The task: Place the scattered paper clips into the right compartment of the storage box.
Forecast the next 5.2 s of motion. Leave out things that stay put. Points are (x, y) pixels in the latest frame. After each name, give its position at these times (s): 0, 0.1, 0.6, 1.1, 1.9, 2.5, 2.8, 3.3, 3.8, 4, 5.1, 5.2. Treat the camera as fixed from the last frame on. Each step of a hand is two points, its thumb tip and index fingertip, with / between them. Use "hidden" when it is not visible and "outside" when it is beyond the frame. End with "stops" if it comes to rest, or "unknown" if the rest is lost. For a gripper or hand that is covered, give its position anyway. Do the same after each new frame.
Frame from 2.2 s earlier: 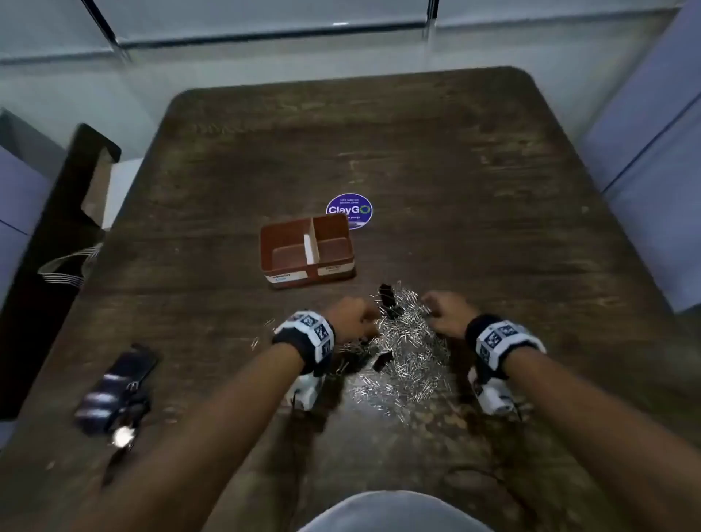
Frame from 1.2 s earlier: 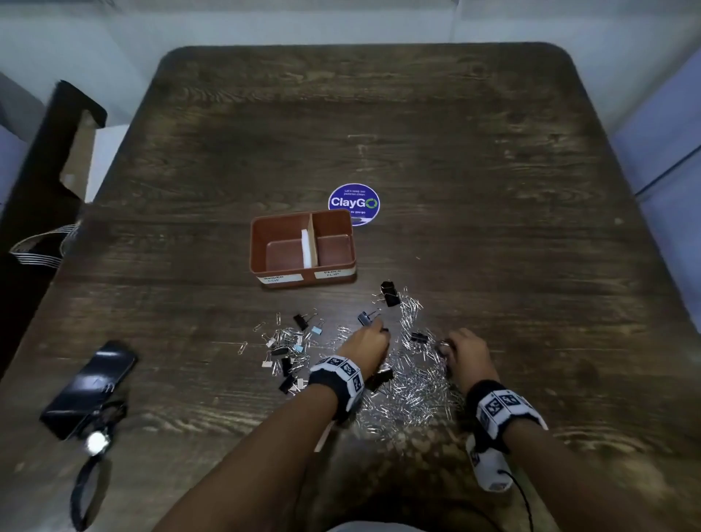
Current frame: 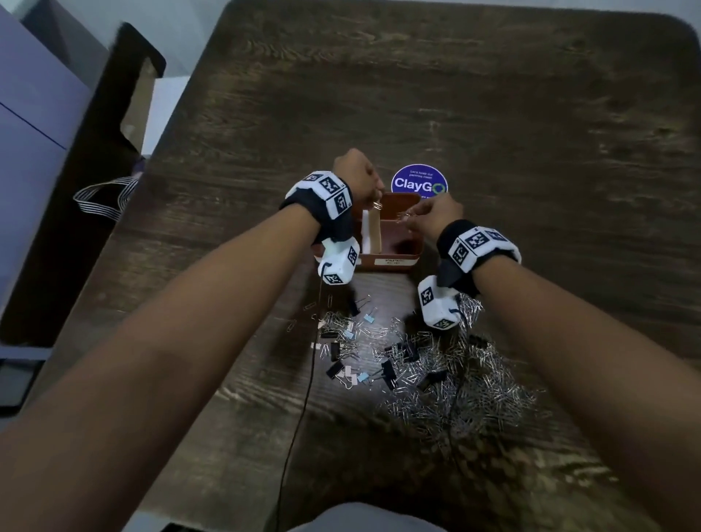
pile of silver paper clips: (455, 393) (455, 393) (455, 393) (461, 389) (454, 388) (454, 388) (454, 388) (454, 388) (461, 382) (458, 385) (466, 428) (466, 428)
left hand: (378, 192)/(380, 190) (382, 198)/(383, 195) (416, 245)/(418, 243) (444, 457)/(472, 425) (424, 351)/(428, 347) (387, 212)/(392, 207) (387, 208)/(394, 205) (438, 376)/(445, 368) (418, 399)/(433, 390) (420, 390)/(425, 388) (374, 207)/(382, 204) (366, 210)/(375, 208)
right hand: (404, 220)/(408, 216) (407, 218)/(407, 214) (483, 297)/(474, 293) (476, 422)/(478, 381) (490, 365)/(488, 359) (421, 216)/(425, 215) (438, 219)/(423, 215) (474, 376)/(486, 336) (468, 406)/(480, 364) (475, 425)/(472, 392) (418, 199)/(417, 201) (433, 207)/(429, 208)

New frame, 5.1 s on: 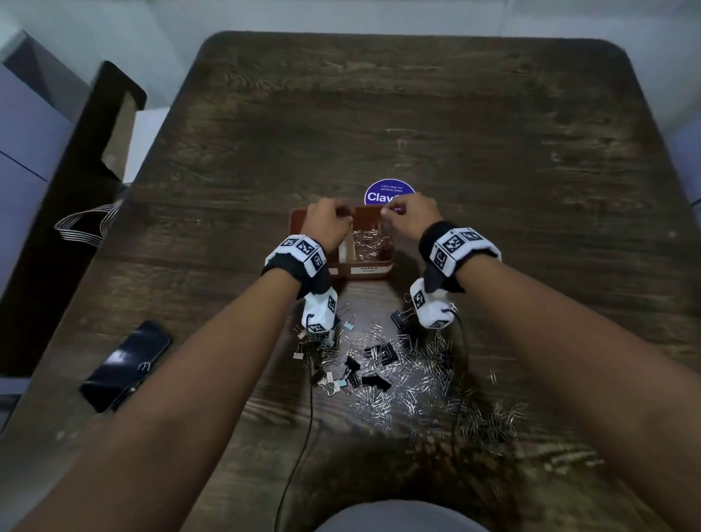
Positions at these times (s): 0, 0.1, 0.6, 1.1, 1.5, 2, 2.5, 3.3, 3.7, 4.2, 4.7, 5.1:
pile of silver paper clips: (422, 386) (422, 386) (422, 386) (422, 386) (422, 386) (422, 386) (422, 386) (464, 391) (452, 395) (424, 394) stops
left hand: (345, 219)/(353, 216) (338, 221)/(347, 220) (394, 337)/(399, 333) (354, 351)/(367, 336) (371, 344)/(379, 346) (359, 226)/(366, 221) (353, 281)/(361, 275) (430, 426)/(457, 407) (405, 400)/(417, 396) (389, 253)/(395, 248) (343, 229)/(350, 225) (386, 358)/(388, 357)
right hand: (385, 209)/(385, 211) (400, 216)/(397, 217) (466, 358)/(459, 354) (410, 390)/(397, 363) (428, 398)/(412, 377) (408, 260)/(406, 252) (429, 254)/(421, 245) (433, 336)/(425, 305) (449, 353)/(442, 345) (438, 294)/(438, 285) (396, 227)/(390, 224) (485, 353)/(478, 349)

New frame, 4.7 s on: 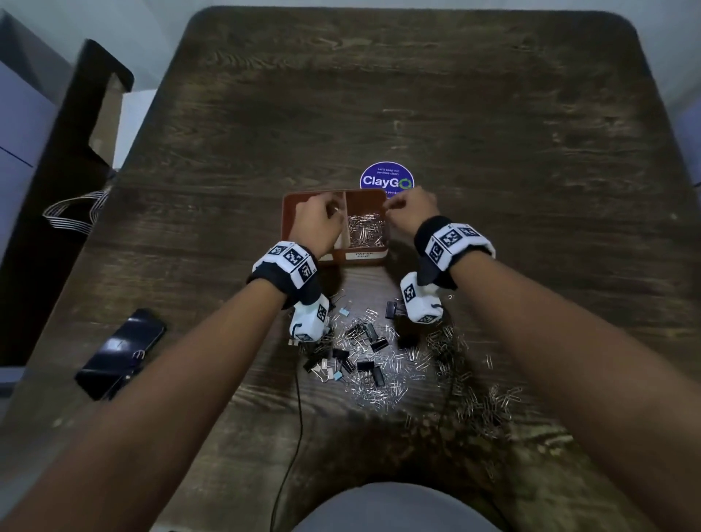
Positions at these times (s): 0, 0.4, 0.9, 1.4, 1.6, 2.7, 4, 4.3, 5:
left hand: (337, 213)/(344, 209) (381, 344)/(383, 342) (397, 429)/(410, 396) (384, 395)/(398, 374) (380, 389)/(397, 375) (344, 203)/(343, 208) (385, 397)/(395, 393) (390, 293)/(392, 294) (340, 278)/(344, 274)
right hand: (391, 211)/(384, 208) (481, 338)/(474, 333) (492, 488)/(501, 400) (469, 436)/(475, 385) (470, 425)/(462, 408) (396, 200)/(387, 199) (460, 410)/(442, 403) (442, 356)/(441, 355) (418, 276)/(412, 271)

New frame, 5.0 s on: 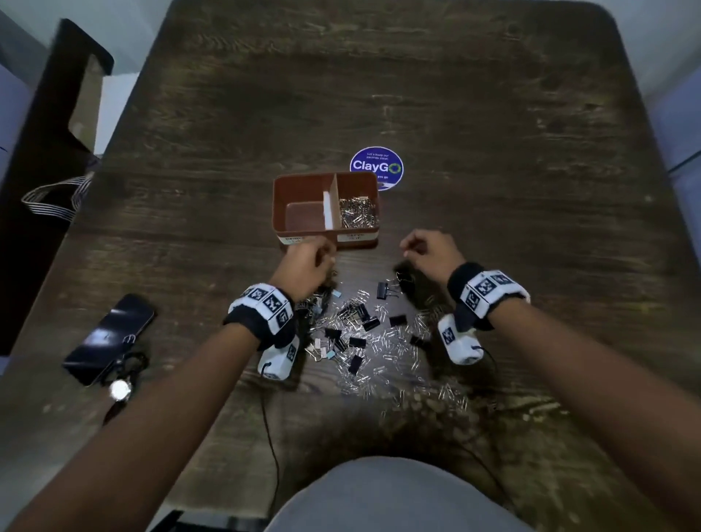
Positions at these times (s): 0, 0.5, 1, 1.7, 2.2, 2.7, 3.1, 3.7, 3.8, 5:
left hand: (332, 257)/(335, 253) (364, 400)/(360, 386) (349, 415)/(359, 400) (371, 419)/(380, 380) (374, 397)/(386, 377) (359, 261)/(361, 262) (357, 191)/(353, 183) (381, 319)/(383, 319) (390, 349)/(392, 345) (373, 262)/(372, 263)
right hand: (408, 255)/(403, 250) (482, 393)/(490, 383) (447, 422)/(442, 401) (416, 426)/(420, 380) (432, 402)/(422, 391) (400, 260)/(402, 254) (378, 192)/(376, 188) (439, 323)/(436, 296) (434, 329)/(431, 302) (417, 258)/(414, 247)

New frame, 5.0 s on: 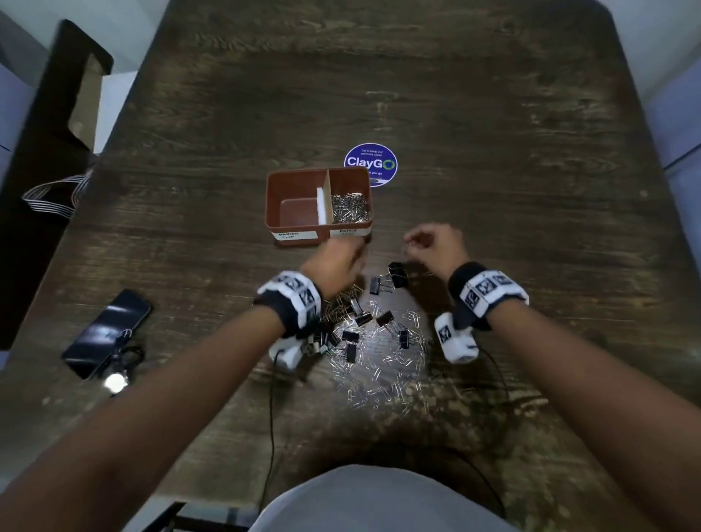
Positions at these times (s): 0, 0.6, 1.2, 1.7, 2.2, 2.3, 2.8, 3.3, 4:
left hand: (363, 256)/(363, 257) (354, 263)/(356, 260) (367, 393)/(372, 383) (358, 377)/(367, 368) (356, 366)/(378, 361) (359, 363)/(374, 370) (396, 369)/(379, 379) (400, 391)/(400, 376) (393, 365)/(389, 360)
right hand: (408, 253)/(404, 242) (419, 260)/(416, 257) (400, 402)/(401, 390) (400, 410)/(398, 385) (420, 390)/(405, 385) (430, 381)/(415, 380) (423, 409)/(427, 387) (435, 402)/(440, 397) (449, 430)/(452, 425)

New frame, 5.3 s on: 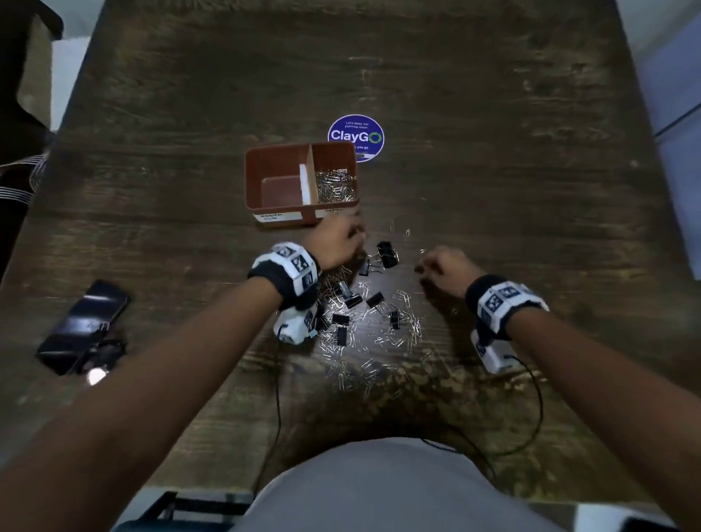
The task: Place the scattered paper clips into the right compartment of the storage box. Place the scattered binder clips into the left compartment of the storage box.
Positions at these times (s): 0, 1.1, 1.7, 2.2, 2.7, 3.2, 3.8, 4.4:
left hand: (364, 235)/(367, 237) (375, 339)/(383, 334) (364, 277)/(375, 278) (326, 159)/(323, 155) (333, 304)/(335, 305) (326, 345)/(337, 328) (309, 315)/(312, 319) (256, 269)/(256, 271)
right hand: (427, 273)/(421, 265) (424, 338)/(418, 336) (424, 275)/(419, 277) (363, 159)/(369, 160) (371, 316)/(366, 318) (366, 402)/(369, 342) (364, 315)/(356, 304) (319, 305)/(298, 284)

